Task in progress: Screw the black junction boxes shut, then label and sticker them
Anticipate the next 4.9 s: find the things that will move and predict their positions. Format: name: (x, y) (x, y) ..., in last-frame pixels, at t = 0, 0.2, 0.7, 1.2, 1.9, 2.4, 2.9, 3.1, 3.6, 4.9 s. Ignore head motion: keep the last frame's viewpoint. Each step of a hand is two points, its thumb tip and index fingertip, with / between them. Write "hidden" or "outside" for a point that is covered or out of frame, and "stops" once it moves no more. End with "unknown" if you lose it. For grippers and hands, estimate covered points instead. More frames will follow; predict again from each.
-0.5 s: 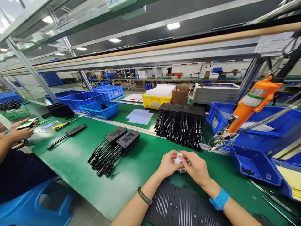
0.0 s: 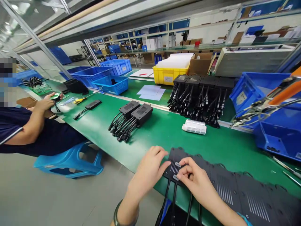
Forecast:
white label sheet: (195, 127) (195, 127) (195, 127) (195, 127) (195, 127) (195, 127) (195, 127) (195, 127) (195, 127) (207, 143)
small silver sticker: (178, 164) (177, 167) (176, 167) (177, 168) (199, 190) (198, 191) (198, 191) (198, 190) hidden (197, 190)
left hand: (168, 161)/(169, 156) (168, 193)/(170, 180) (178, 216)/(170, 179) (182, 218)/(175, 181) (174, 195)/(174, 177) (188, 204)/(192, 189) (204, 225)/(197, 193) outside/(199, 194) outside/(195, 191) (204, 140)/(207, 140)
right hand: (178, 174)/(179, 168) (178, 175)/(178, 169) (177, 174)/(178, 169) (177, 176)/(179, 170) (205, 186)/(204, 195) (203, 186)/(201, 193) (203, 186)/(201, 193) (203, 186)/(201, 192) (207, 202)/(195, 185) (212, 144)/(213, 148)

